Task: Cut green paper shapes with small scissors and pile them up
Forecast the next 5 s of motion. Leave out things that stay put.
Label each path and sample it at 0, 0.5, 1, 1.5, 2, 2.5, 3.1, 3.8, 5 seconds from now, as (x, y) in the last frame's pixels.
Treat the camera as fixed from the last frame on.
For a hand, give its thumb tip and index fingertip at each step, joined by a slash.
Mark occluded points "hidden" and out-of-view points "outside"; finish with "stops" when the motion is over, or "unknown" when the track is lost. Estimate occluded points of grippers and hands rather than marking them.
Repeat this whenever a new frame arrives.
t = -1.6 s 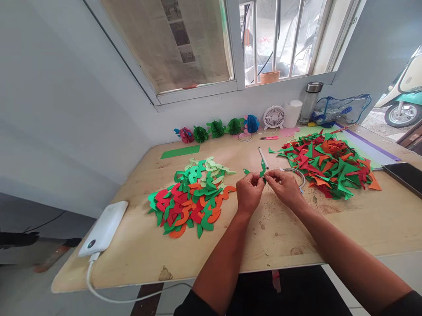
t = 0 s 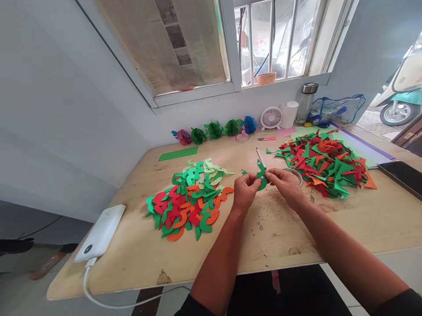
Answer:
wavy green paper cutout: (262, 176) (263, 175) (267, 171) (257, 170) (253, 159) stops
left hand: (264, 179)/(261, 183) (264, 178)/(261, 181) (271, 184)/(268, 187) (261, 177)/(256, 174) (250, 175)/(253, 172) (252, 177)/(255, 168) (254, 180)/(253, 165) (250, 180)/(258, 178) (249, 180)/(254, 180)
right hand: (265, 173)/(264, 180) (263, 176)/(268, 181) (268, 173)/(269, 177) (291, 158)/(286, 164) (262, 182)/(266, 190) (261, 180)/(258, 167) (263, 180)/(259, 162) (276, 167)/(270, 168) (259, 209)/(278, 212)

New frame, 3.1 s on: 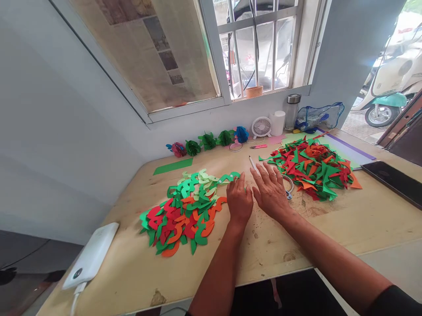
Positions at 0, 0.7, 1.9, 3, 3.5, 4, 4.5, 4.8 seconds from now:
left hand: (247, 188)/(245, 173) (243, 188)/(250, 186) (241, 188)/(246, 188) (247, 191)/(253, 189) stops
right hand: (255, 187)/(250, 170) (265, 174)/(260, 175) (250, 217)/(269, 218) (275, 178)/(274, 178) (275, 179)/(275, 180) (274, 178)/(274, 181) (275, 176)/(275, 178) (264, 175)/(266, 178)

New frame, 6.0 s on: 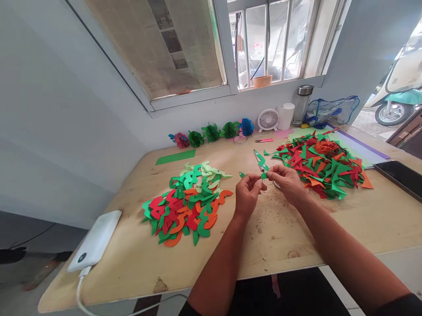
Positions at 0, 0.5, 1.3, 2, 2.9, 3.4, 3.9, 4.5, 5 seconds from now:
right hand: (266, 173)/(269, 175) (264, 174)/(267, 177) (262, 179)/(264, 181) stops

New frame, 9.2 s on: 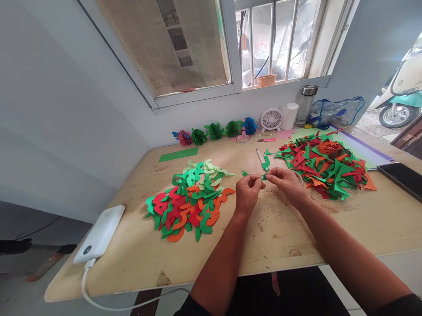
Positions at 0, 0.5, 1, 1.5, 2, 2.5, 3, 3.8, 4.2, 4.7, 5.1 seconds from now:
wavy green paper cutout: (266, 166) (265, 167) (264, 168) (263, 168) (266, 169) (268, 169) (269, 170) (270, 170) (270, 170) (270, 170) (265, 175)
left hand: (262, 180)/(263, 182) (262, 179)/(262, 180) (262, 179)/(262, 182) (261, 177)/(260, 182) (263, 176)/(261, 183) (264, 179)/(264, 185) (266, 180)/(264, 186) (265, 181)/(264, 186) (265, 180)/(264, 186) (265, 179)/(264, 184) (272, 186)/(264, 167)
right hand: (265, 176)/(267, 180) (265, 175)/(268, 180) (264, 177)/(265, 181) (269, 171)/(271, 173) (269, 173)/(267, 172) (274, 167)/(271, 172) (274, 167)/(273, 173) (276, 165)/(275, 176) (275, 166)/(275, 175) (274, 167)/(273, 175) (268, 173)/(268, 180)

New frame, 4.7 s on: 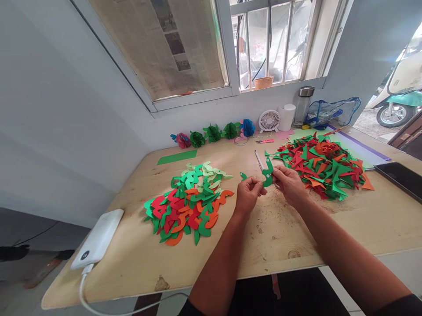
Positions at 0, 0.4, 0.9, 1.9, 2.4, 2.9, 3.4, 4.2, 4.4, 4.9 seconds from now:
wavy green paper cutout: (268, 172) (263, 177) (262, 177) (256, 181) stops
left hand: (263, 181)/(262, 186) (270, 188)/(262, 169) (263, 187)/(260, 170) (259, 179)/(256, 181) (260, 180)/(258, 181) stops
right hand: (271, 169)/(271, 177) (266, 174)/(266, 181) (265, 176)/(265, 183) (282, 173)/(281, 173) (280, 174)/(279, 172) (280, 174)/(279, 173) (279, 174)/(277, 173) (276, 175)/(275, 174) stops

